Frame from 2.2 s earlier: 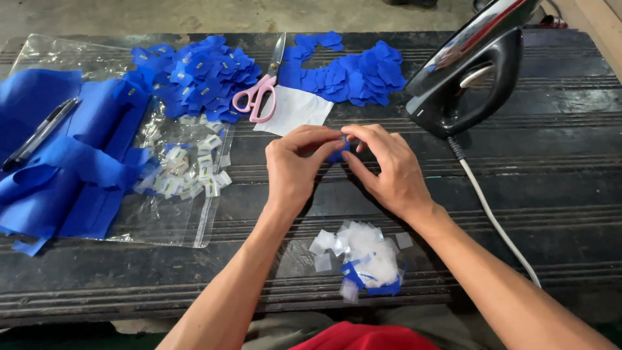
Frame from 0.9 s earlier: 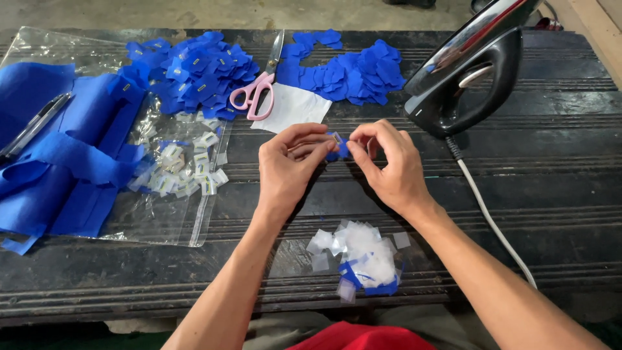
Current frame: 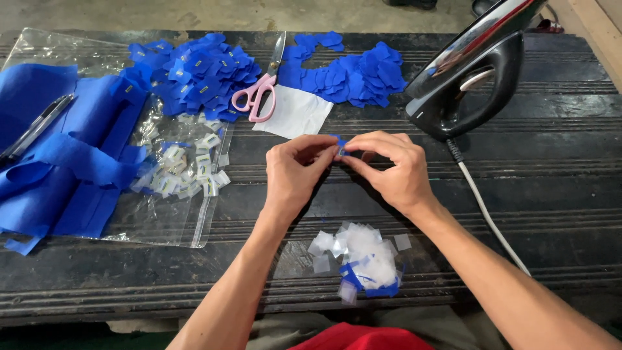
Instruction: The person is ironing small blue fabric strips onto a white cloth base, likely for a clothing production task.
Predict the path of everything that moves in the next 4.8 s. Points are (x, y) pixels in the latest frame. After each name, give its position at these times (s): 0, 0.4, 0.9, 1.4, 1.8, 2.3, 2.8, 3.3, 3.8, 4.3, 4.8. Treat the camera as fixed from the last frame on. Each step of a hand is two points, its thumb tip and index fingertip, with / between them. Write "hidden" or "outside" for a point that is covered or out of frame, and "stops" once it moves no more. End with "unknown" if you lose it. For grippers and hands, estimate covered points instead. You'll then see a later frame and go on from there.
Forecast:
left hand: (336, 150)/(339, 140) (329, 141)/(339, 129) (332, 158)/(330, 140) stops
right hand: (343, 156)/(345, 149) (347, 148)/(349, 136) (338, 153)/(336, 137) (336, 153)/(335, 132) (336, 155)/(337, 137) (336, 156)/(337, 139) (337, 154)/(336, 138) (337, 154)/(336, 138) (335, 156)/(336, 136) (337, 154)/(336, 135) (337, 153)/(337, 131)

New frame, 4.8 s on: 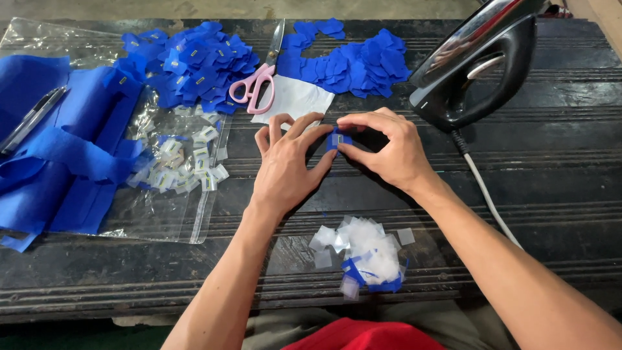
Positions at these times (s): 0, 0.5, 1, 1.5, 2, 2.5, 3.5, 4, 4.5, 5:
white square pressing cloth: (294, 99) (294, 99) (294, 99) (294, 99) (294, 99) (294, 99) (294, 99) (293, 104) (297, 110) (315, 120)
left hand: (332, 154)/(330, 130) (332, 154)/(330, 130) (328, 154)/(330, 130) (329, 155)/(330, 131) (328, 154)/(331, 130) (329, 154)/(330, 130) (329, 154)/(329, 128) (308, 141)/(293, 122) (287, 141)/(293, 128) (313, 147)/(316, 143)
right hand: (338, 145)/(338, 122) (337, 147)/(337, 125) (336, 146)/(337, 125) (336, 147)/(336, 125) (336, 147)/(337, 124) (336, 148)/(337, 125) (342, 147)/(344, 125) (342, 142)/(344, 124) (344, 143)/(346, 128) (360, 125)/(340, 106)

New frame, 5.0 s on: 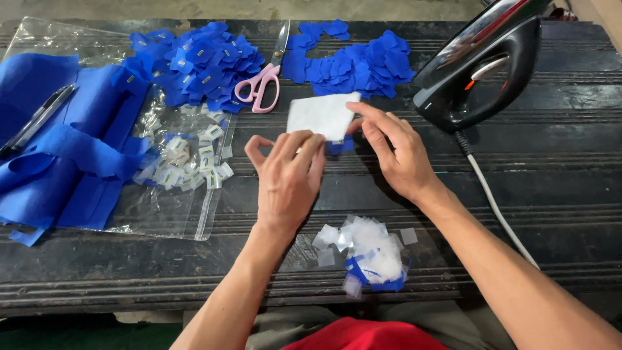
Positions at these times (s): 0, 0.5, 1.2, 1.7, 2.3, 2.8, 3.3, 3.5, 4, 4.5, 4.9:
black and chrome clothes iron: (476, 60) (476, 60) (476, 60) (476, 60) (485, 54) (460, 56) (419, 83) (430, 106) (426, 145) stops
white square pressing cloth: (322, 118) (338, 129) (340, 138) stops
left hand: (318, 144)/(323, 141) (304, 137)/(303, 127) (311, 142)/(307, 131) (340, 156)/(327, 128) (341, 153)/(328, 128) (342, 154)/(328, 129) (346, 157)/(328, 129) stops
right hand: (366, 123)/(346, 104) (377, 120)/(360, 118) (361, 147)/(364, 129) (360, 148)/(365, 130) (504, 78)/(529, 80) (500, 56)/(499, 67) (439, 50)/(451, 68) (419, 73)/(452, 82) (397, 131)/(424, 120) (399, 133)/(425, 120) (402, 133)/(429, 126)

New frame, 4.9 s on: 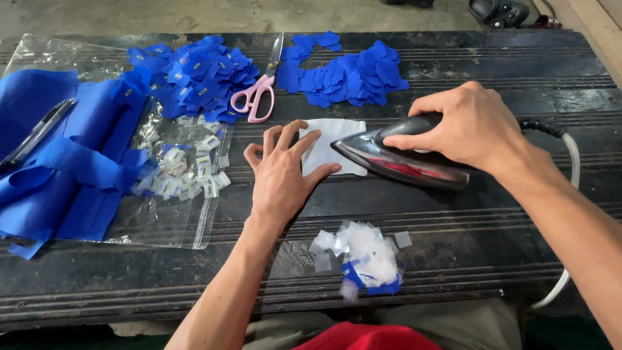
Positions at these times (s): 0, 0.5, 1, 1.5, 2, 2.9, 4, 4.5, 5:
black and chrome clothes iron: (414, 153) (410, 149) (408, 151) (430, 106) (446, 63) (458, 69) (452, 72) stops
white square pressing cloth: (333, 146) (333, 147) (333, 147) (335, 147) (334, 148) (333, 147) (326, 134) (311, 125) (297, 127)
left hand: (339, 166)/(320, 135) (339, 166)/(320, 137) (339, 166)/(320, 137) (339, 167)/(320, 138) (339, 168)/(319, 138) (342, 176)/(333, 151) (321, 149)/(319, 149) (306, 141)/(307, 144) (321, 137)/(298, 145)
right hand: (391, 141)/(417, 133) (389, 139)/(415, 125) (389, 142)/(412, 127) (427, 77)/(446, 84) (489, 47)/(489, 68) (498, 72)/(500, 109) (359, 146)/(352, 149) (352, 154)/(343, 154) (354, 154)/(343, 157)

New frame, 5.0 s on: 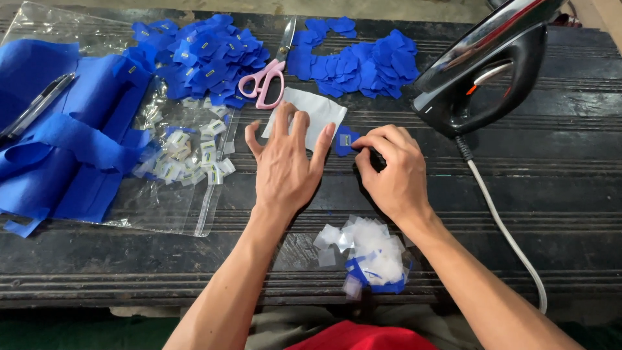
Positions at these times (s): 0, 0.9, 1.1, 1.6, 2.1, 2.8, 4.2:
white square pressing cloth: (309, 115) (302, 102) stops
small clear label film: (345, 140) (345, 140) (343, 140) (346, 142) (344, 145) (351, 187) (358, 215)
left hand: (334, 126)/(308, 134) (343, 154)/(337, 130) (342, 154)/(337, 131) (342, 156)/(338, 132) (340, 157)/(338, 132) (332, 150)/(336, 137) (333, 154)/(336, 147)
right hand: (366, 147)/(354, 149) (354, 139)/(349, 127) (348, 144)/(348, 132) (345, 146)/(347, 133) (347, 146)/(349, 142) (351, 187)/(362, 180) (335, 159)/(343, 114)

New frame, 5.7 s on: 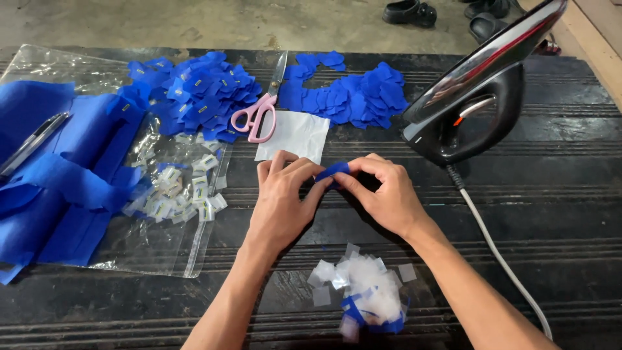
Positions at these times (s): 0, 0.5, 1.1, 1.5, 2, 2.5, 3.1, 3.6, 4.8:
small blue fabric piece: (333, 171) (332, 172) (334, 172) (282, 130) hidden hidden hidden hidden hidden
small blue fabric piece: hidden hidden hidden hidden hidden (342, 116) (339, 118) (337, 122) (338, 175)
left hand: (330, 180)/(325, 179) (330, 180)/(322, 181) (326, 175)/(321, 181) (277, 139)/(273, 133) (223, 80)/(211, 81) (315, 152)/(314, 151) (308, 149)/(308, 150) (308, 150)/(307, 151) (311, 155)/(307, 151)
right hand: (337, 174)/(339, 178) (340, 170)/(339, 174) (339, 169)/(342, 177) (341, 163)/(339, 180) (342, 164)/(341, 182) (341, 165)/(337, 146) (331, 149)/(334, 128) (333, 147)/(330, 132) (339, 178)/(343, 168)

